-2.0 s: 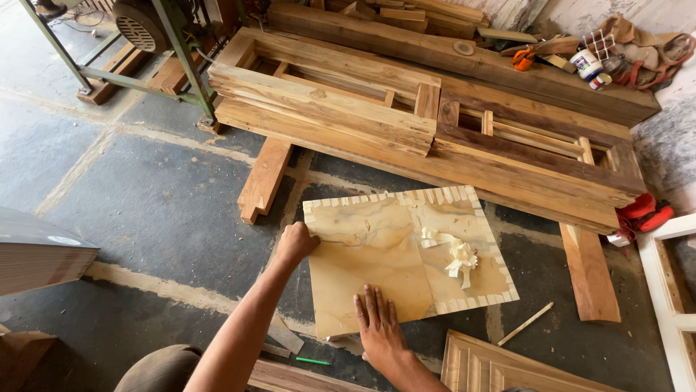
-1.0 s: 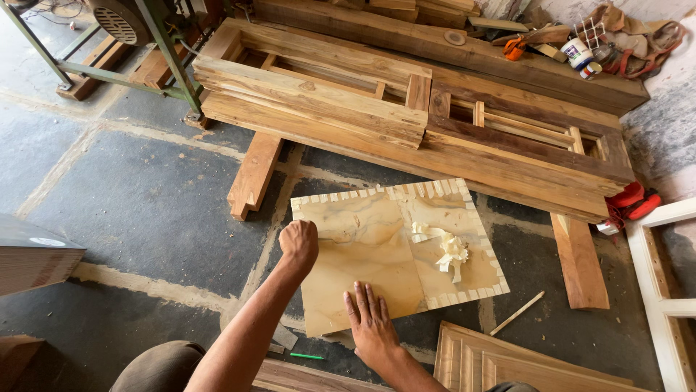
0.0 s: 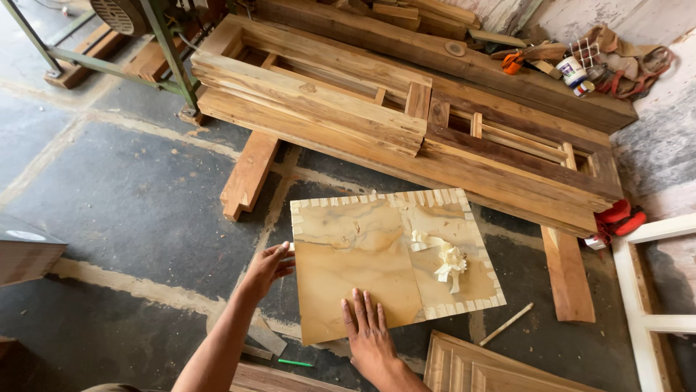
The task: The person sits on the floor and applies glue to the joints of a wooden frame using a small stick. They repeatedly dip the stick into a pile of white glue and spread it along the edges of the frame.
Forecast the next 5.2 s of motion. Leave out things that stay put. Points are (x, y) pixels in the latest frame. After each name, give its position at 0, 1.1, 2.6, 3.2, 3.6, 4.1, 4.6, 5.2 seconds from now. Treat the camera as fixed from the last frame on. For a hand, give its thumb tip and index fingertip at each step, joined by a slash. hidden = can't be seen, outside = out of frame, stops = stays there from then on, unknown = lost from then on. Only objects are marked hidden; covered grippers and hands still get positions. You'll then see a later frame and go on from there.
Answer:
small marble-patterned table with white legs: (394, 261) (394, 261) (398, 249) (389, 231) (382, 235) stops
masking tape strip: (290, 247) (369, 267) hidden hidden hidden hidden hidden hidden
left hand: (284, 244)/(293, 248) (368, 270)/(355, 268) (315, 258)/(319, 268) (414, 330)/(420, 346) (302, 309)/(293, 316) (290, 255)/(277, 250) (293, 260)/(281, 253) (291, 259)/(283, 252)
right hand: (356, 351)/(347, 298) (437, 241)/(428, 246) (450, 279)/(443, 272) (426, 268)/(435, 246) (362, 332)/(360, 307) (360, 326)/(358, 319) (358, 323)/(359, 319) (363, 325)/(364, 322)

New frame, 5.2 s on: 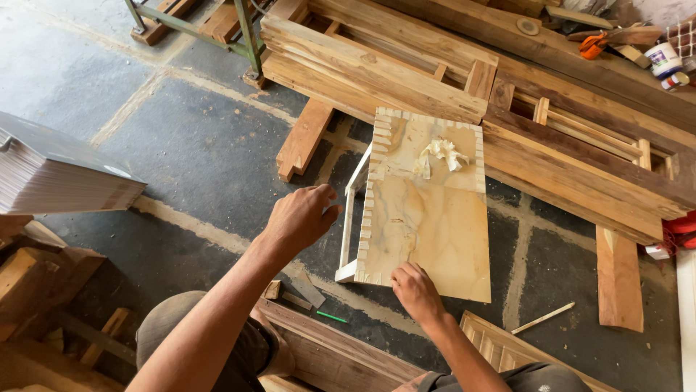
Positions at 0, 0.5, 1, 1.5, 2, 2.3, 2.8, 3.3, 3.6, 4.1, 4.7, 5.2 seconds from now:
masking tape strip: hidden hidden (384, 293) hidden hidden hidden hidden (406, 296) (421, 282) (414, 278) (412, 263) (409, 203)
left hand: (337, 208)/(330, 200) (356, 220)/(345, 216) (362, 277)/(360, 265) (375, 284)/(382, 276) (380, 290)/(379, 279) (375, 282)/(375, 277) (380, 286)/(373, 282) (361, 336)/(359, 330) (396, 281)/(394, 291) (407, 272)/(406, 281) (403, 258)/(406, 258) (391, 199)/(394, 203)
right hand: (394, 282)/(396, 280) (389, 297)/(390, 300) (382, 310)/(387, 305) (368, 352)/(371, 346) (365, 350)/(368, 344) (369, 345)/(371, 340) (376, 330)/(379, 330) (411, 303)/(413, 302) (431, 287)/(435, 293) (427, 276)/(428, 282) (417, 261)/(426, 263) (439, 202)/(439, 203)

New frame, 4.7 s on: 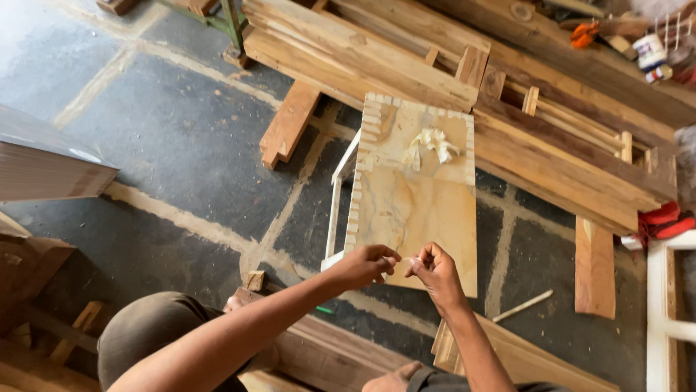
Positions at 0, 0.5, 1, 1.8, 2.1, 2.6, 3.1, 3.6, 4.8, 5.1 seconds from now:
masking tape strip: (405, 261) (404, 200) (407, 205) (426, 158) (424, 159) hidden hidden hidden hidden hidden
left hand: (396, 258)/(399, 256) (385, 195)/(388, 199) (389, 195)/(395, 208) (365, 157)/(350, 135) (346, 133)/(333, 112) (338, 137)/(337, 115) (337, 148)/(339, 140) (365, 254)/(360, 245) (353, 262)/(352, 255) (358, 274)/(359, 257)
right hand: (410, 259)/(419, 261) (436, 200)/(435, 200) (416, 201)/(422, 207) (425, 159)/(426, 156) (421, 173)/(429, 148) (435, 185)/(447, 159) (373, 282)/(377, 262) (376, 265)/(374, 251) (369, 268)/(372, 255) (366, 277)/(365, 257)

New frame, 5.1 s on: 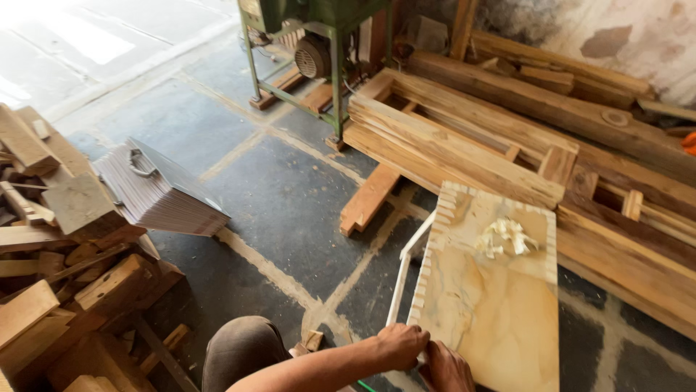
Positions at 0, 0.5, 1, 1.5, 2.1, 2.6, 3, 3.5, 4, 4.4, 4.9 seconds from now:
masking tape strip: (421, 357) (428, 362) (468, 322) (498, 238) hidden hidden hidden hidden hidden hidden hidden
left hand: (416, 362)/(418, 342) (417, 358)/(410, 356) (435, 302)/(436, 302) (397, 231)/(403, 227) (403, 352)/(413, 329) (406, 361)/(415, 338) (406, 362)/(412, 343) (406, 361)/(411, 343) (396, 345)/(405, 341) (399, 337)/(405, 332) (389, 348)/(387, 344)
right hand: (424, 368)/(424, 345) (438, 372)/(439, 373) (470, 328)/(477, 333) (485, 249)/(500, 246) (462, 383)/(472, 367) (435, 377)/(444, 358) (432, 386)/(439, 366) (432, 386)/(440, 363) (432, 387)/(442, 362) (440, 386)/(447, 352) (445, 377)/(444, 353)

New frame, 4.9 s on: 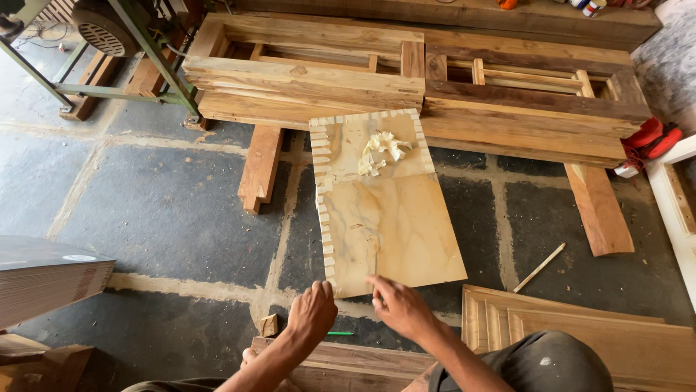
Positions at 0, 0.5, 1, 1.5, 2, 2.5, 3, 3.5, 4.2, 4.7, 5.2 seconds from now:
masking tape strip: (333, 287) (331, 299) (331, 297) (334, 308) (300, 289) (382, 256) hidden hidden hidden hidden hidden
left hand: (325, 300)/(321, 298) (314, 301)/(317, 310) (330, 296)/(338, 309) (332, 320)/(343, 320) (310, 307)/(321, 310) (354, 295)/(347, 304) (274, 227)/(268, 235) (320, 284)/(312, 255) (333, 295)/(326, 286) (334, 297)/(326, 288) (333, 292)/(332, 283)
right hand: (377, 298)/(368, 279) (350, 341)/(350, 328) (354, 342)/(355, 327) (353, 336)/(351, 327) (351, 316)/(350, 312) (370, 256)/(367, 262) (367, 152)/(368, 148) (343, 270)/(346, 245) (346, 311)/(339, 278) (345, 311)/(340, 281) (349, 290)/(348, 277)

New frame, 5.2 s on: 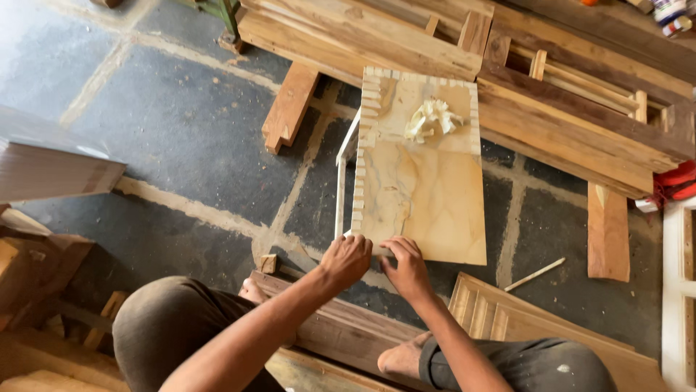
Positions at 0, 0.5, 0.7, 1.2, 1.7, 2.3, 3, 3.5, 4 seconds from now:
masking tape strip: hidden hidden hidden (353, 260) (350, 267) (356, 271) (430, 113) hidden hidden
left hand: (358, 256)/(359, 247) (356, 254)/(357, 251) (359, 255)/(358, 249) (343, 277)/(344, 273) (327, 249)/(325, 258) (318, 183)/(319, 185) (280, 109)/(279, 108) (279, 99)/(279, 99) (264, 91)/(265, 91)
right hand: (379, 259)/(381, 245) (387, 267)/(385, 263) (384, 274)/(375, 280) (358, 266)/(354, 264) (351, 263)/(347, 263) (352, 272)/(349, 274) (424, 116)/(425, 120) (406, 145)/(408, 127) (416, 136)/(413, 132)

